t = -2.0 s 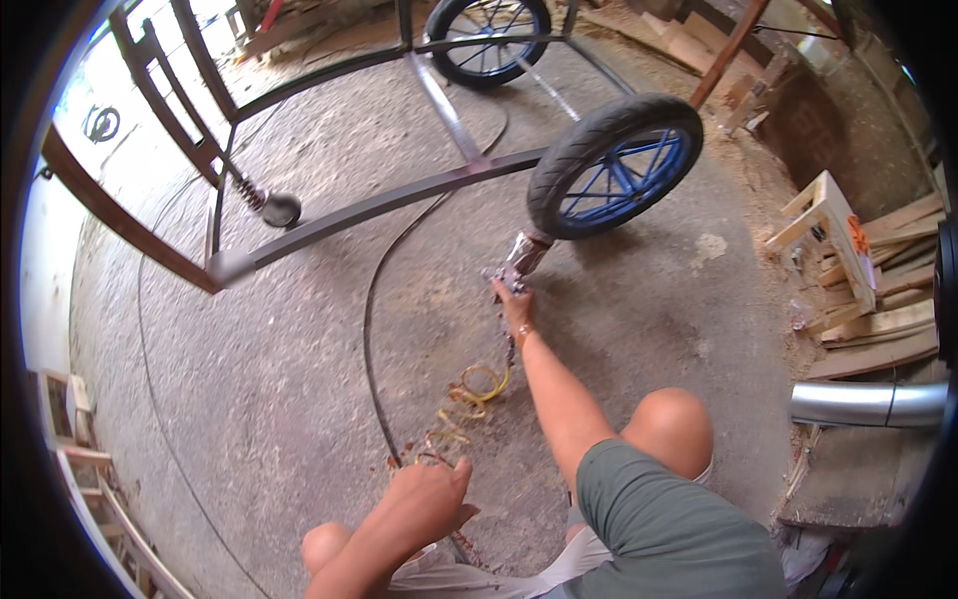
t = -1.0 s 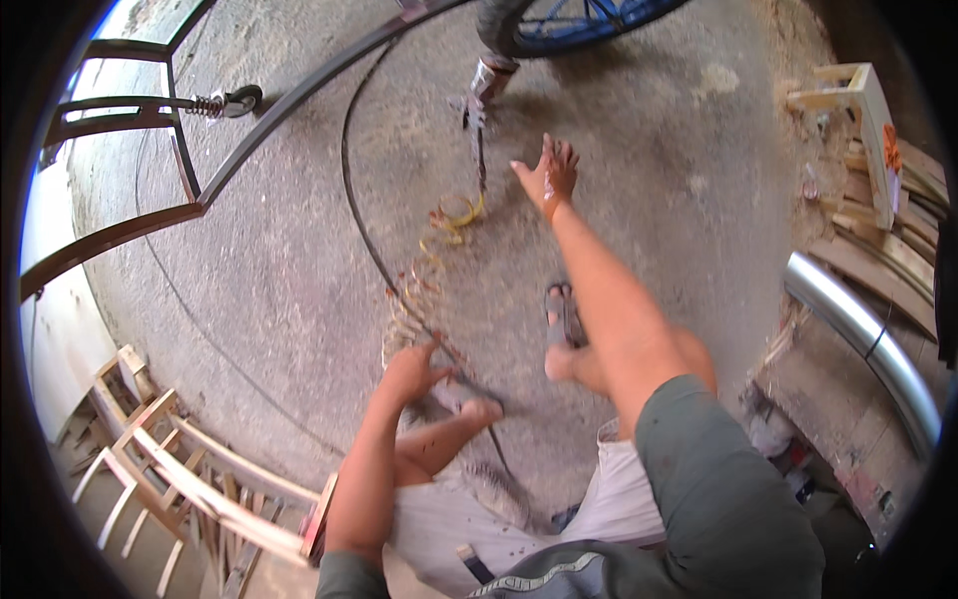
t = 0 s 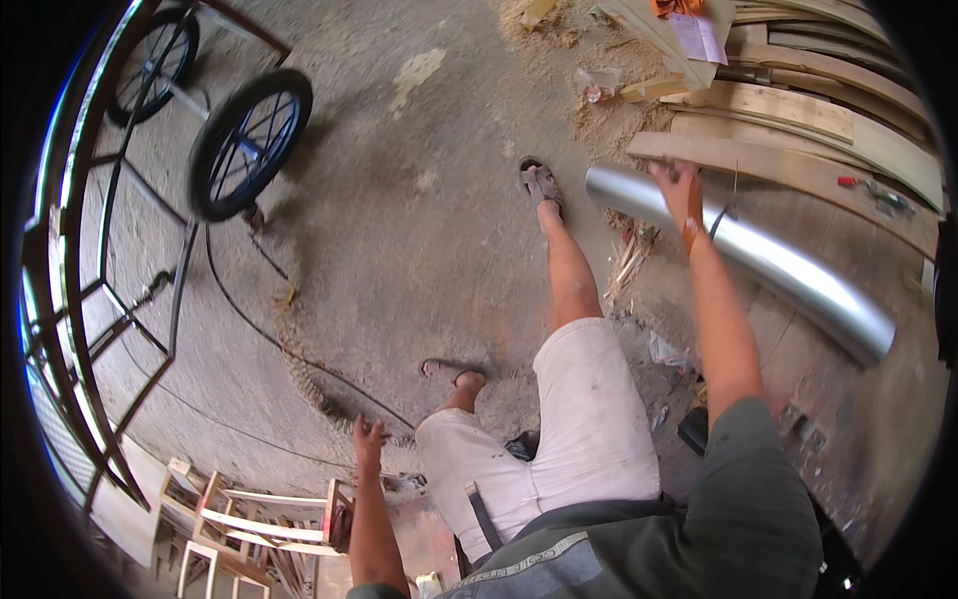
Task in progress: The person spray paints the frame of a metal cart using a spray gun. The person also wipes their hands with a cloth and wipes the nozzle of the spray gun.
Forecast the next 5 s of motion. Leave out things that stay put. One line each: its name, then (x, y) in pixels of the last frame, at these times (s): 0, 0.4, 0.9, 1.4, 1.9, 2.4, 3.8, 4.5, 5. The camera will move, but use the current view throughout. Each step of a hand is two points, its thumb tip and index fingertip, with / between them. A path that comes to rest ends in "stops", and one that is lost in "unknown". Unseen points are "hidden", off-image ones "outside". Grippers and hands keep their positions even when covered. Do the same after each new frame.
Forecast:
orange cloth: (677, 7) outside outside hidden hidden hidden hidden hidden hidden
left hand: (380, 420)/(364, 410) (488, 266)/(465, 256) outside unknown
right hand: (652, 168)/(667, 162) outside outside outside outside unknown

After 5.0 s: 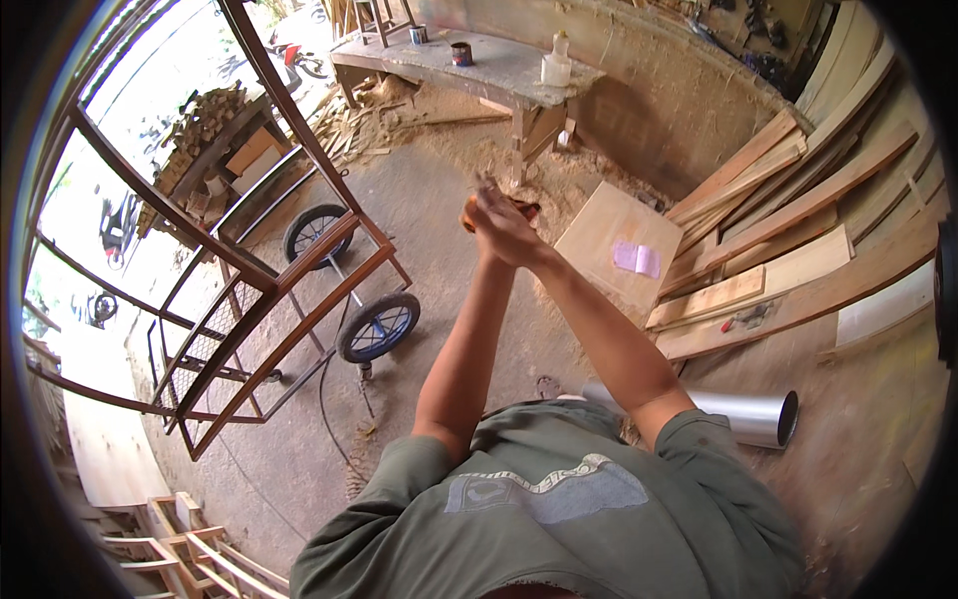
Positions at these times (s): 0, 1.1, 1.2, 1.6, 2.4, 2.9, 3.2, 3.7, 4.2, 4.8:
orange cloth: (494, 213) (579, 258) (573, 243) (465, 274) (448, 322) (463, 335) (465, 321) (432, 267) (577, 255) (561, 269)
left hand: (467, 200)/(486, 181) (562, 261)/(544, 248) (568, 257)/(557, 243) (463, 259)/(468, 258) (425, 332)/(467, 319) (457, 344)/(476, 335) (448, 336)/(466, 329) (427, 262)/(431, 262) (587, 266)/(582, 254) (558, 284)/(534, 272)
right hand: (466, 209)/(480, 177) (514, 272)/(501, 256) (526, 272)/(515, 257) (524, 293)/(516, 250) (451, 319)/(450, 307) (459, 328)/(461, 322) (465, 314)/(463, 299) (476, 324)/(453, 278) (524, 279)/(510, 264) (573, 249)/(567, 253)

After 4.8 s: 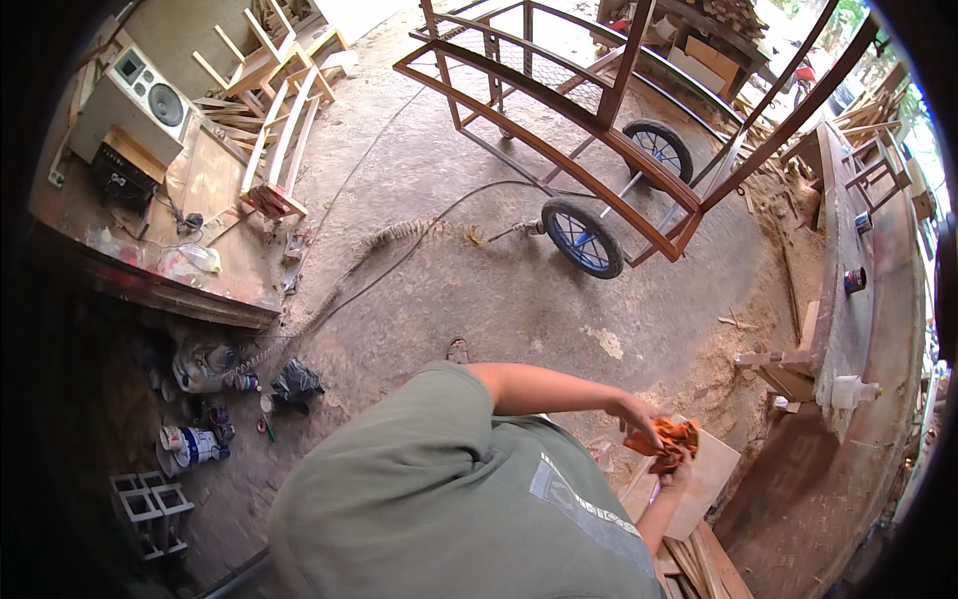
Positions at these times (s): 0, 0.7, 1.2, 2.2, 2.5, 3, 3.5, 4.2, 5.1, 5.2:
metal spray gun with paint cup: (527, 228) (527, 228) (527, 228) (526, 227) (509, 210) (478, 193) (452, 189) (458, 191) (466, 185) (466, 184)
orange cloth: (666, 440) (601, 375) (530, 280) (517, 243) (505, 213) (511, 247) (515, 262) stops
round paint cup lid: hidden hidden hidden (547, 224) (530, 192) (479, 218) (481, 222) (474, 170) (462, 167) (461, 167)
left hand: (655, 451)/(666, 416) (418, 278)/(416, 284) (455, 265)/(450, 266) (515, 239)/(513, 239) (499, 225)/(497, 230) (473, 210)/(472, 219) (449, 206)/(449, 215) (455, 207)/(454, 214) (461, 200)/(461, 203) (462, 200)/(461, 203)
right hand: (685, 449)/(681, 443) (620, 382)/(622, 378) (542, 288)/(546, 283) (531, 254)/(539, 247) (520, 228)/(525, 216) (518, 260)/(527, 248) (479, 227)/(485, 220) (479, 176)/(485, 163) (472, 173)/(468, 161) (472, 173)/(467, 161)

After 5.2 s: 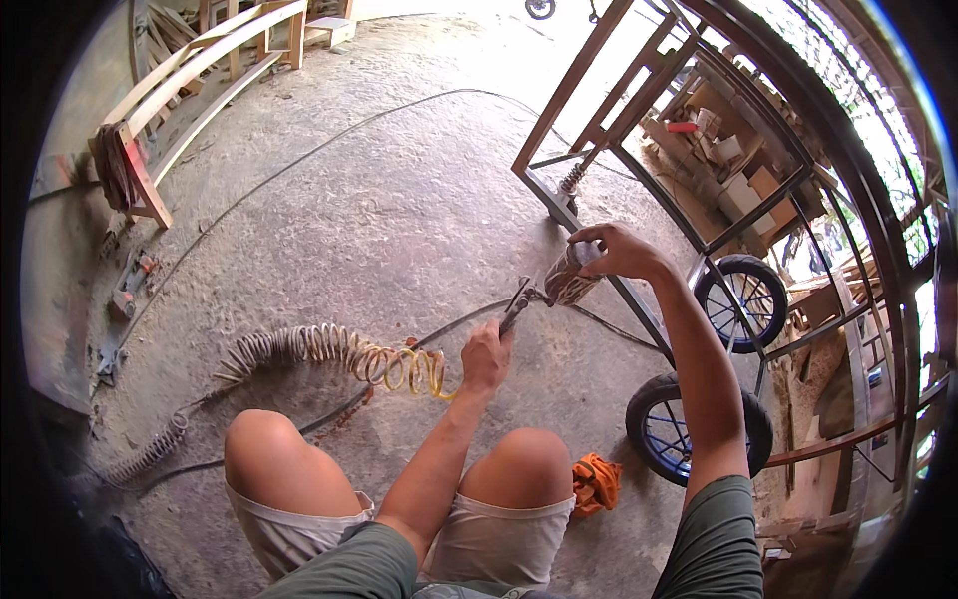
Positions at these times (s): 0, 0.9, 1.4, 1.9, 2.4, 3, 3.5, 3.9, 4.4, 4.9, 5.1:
metal spray gun with paint cup: (539, 294) (529, 278) (537, 263) (575, 260) (593, 301) (607, 312) (616, 326) (637, 325) (649, 299) (732, 271) (749, 252)
round paint cup lid: (588, 255) (579, 242) (582, 222) (630, 220) (651, 246) (668, 268) (670, 275) (700, 276) (710, 227) (831, 282) (832, 277)
yellow coiled air hose: (329, 346) (326, 345) (339, 346) (372, 360) (444, 420) (435, 418) (434, 421) (448, 425) (476, 410) (565, 358) (572, 341)
left hand: (513, 326)/(500, 329) (508, 317)/(493, 320) (516, 311)/(506, 321) (560, 331)/(552, 321) (642, 286)/(624, 188) (635, 308)/(657, 240) (649, 300)/(657, 227) (678, 301)/(686, 233) (710, 270)/(709, 176) (408, 355)/(353, 248) (337, 385)/(315, 328)
right hand: (585, 276)/(571, 240) (584, 267)/(566, 222) (524, 311)/(544, 293) (541, 285)/(553, 275) (568, 321)/(568, 318) (567, 339)/(575, 321) (573, 349)/(578, 330) (595, 347)/(609, 325) (612, 342)/(640, 314) (728, 296)/(734, 286) (757, 278)/(756, 270)

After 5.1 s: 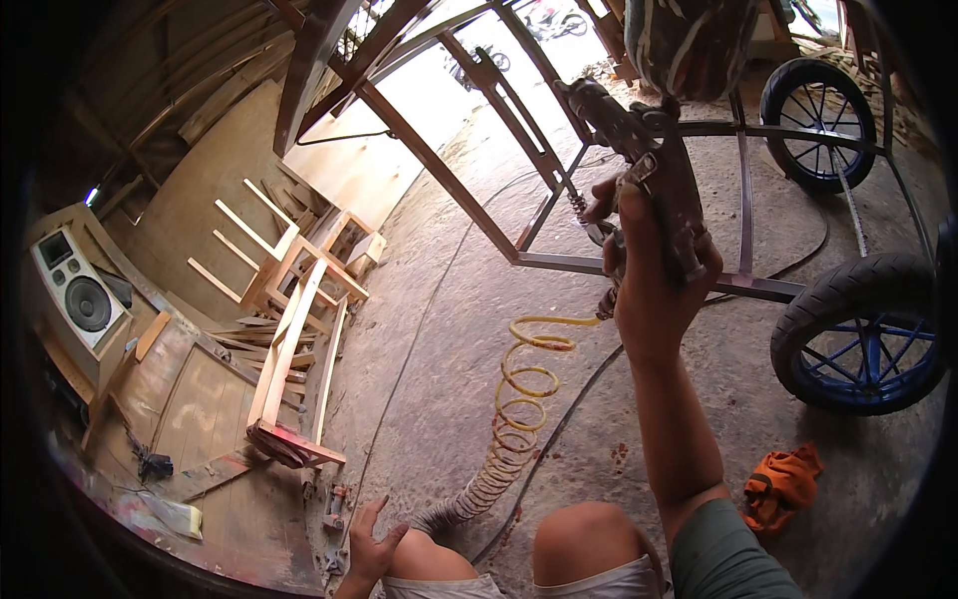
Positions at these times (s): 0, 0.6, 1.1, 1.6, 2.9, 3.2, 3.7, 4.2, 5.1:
metal spray gun with paint cup: (651, 135) (576, 242) (540, 253) (457, 259) (410, 156) (370, 159) (391, 143) (367, 162) (441, 109)
round paint cup lid: (682, 10) (556, 24) (520, 57) (411, 108) (399, 91) hidden hidden hidden hidden
yellow coiled air hose: (513, 434) (469, 500) (473, 498) (437, 498) (422, 419) (404, 410) (412, 400) (403, 413) (433, 406)
left hand: (406, 524)/(381, 495) (543, 391)/(561, 377) (538, 403)/(548, 395) (486, 409)/(497, 383) (403, 473)/(385, 452) (403, 474)/(387, 452) (395, 474)/(381, 454) (396, 476)/(380, 455) (417, 471)/(401, 448)
right hand: (615, 193)/(617, 178) (548, 330)/(546, 302) (533, 340)/(531, 320) (448, 331)/(447, 320) (395, 180)/(401, 188) (362, 184)/(370, 190) (376, 164)/(385, 150) (361, 187)/(364, 188) (422, 142)/(429, 139)

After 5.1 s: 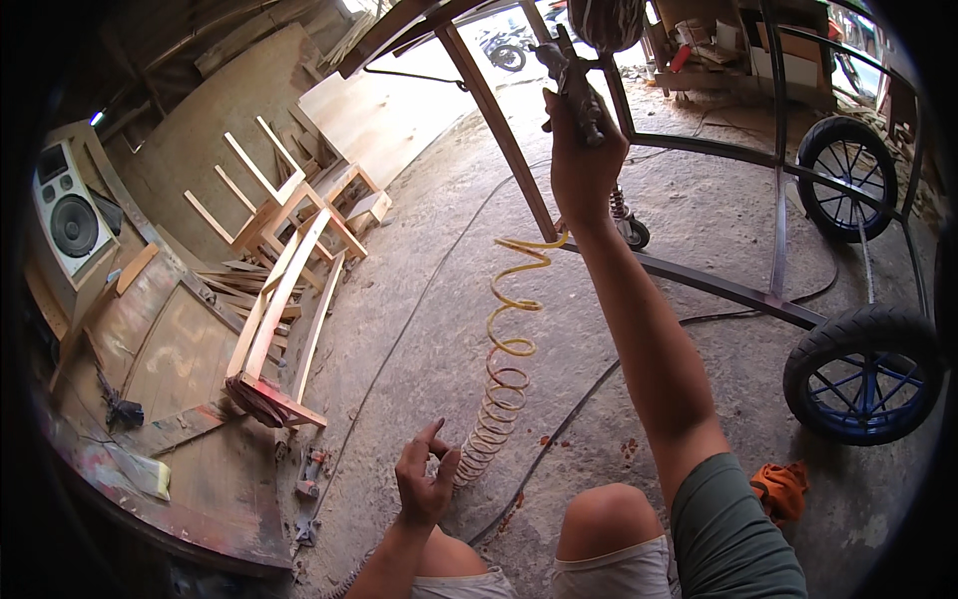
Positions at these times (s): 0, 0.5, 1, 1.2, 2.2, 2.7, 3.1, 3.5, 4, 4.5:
metal spray gun with paint cup: (578, 69) (511, 93) (618, 77) (677, 78) (913, 154) hidden hidden hidden hidden hidden
yellow coiled air hose: (504, 382) (483, 375) (529, 390) (560, 404) (715, 438) (803, 448) (846, 456) (861, 454) (862, 449) (853, 438)
left hand: (456, 451)/(437, 424) (435, 455)/(414, 428) (462, 452)/(441, 424) (479, 454)/(458, 423) (490, 380)/(487, 371) (556, 430)/(541, 395) (600, 496)/(614, 460) (608, 504)/(632, 490) (603, 501)/(622, 498) (575, 487)/(589, 485)
right hand: (550, 95)/(553, 94) (495, 115)/(500, 111) (589, 102)/(591, 114) (647, 92)/(646, 101) (893, 166)/(884, 172) unknown

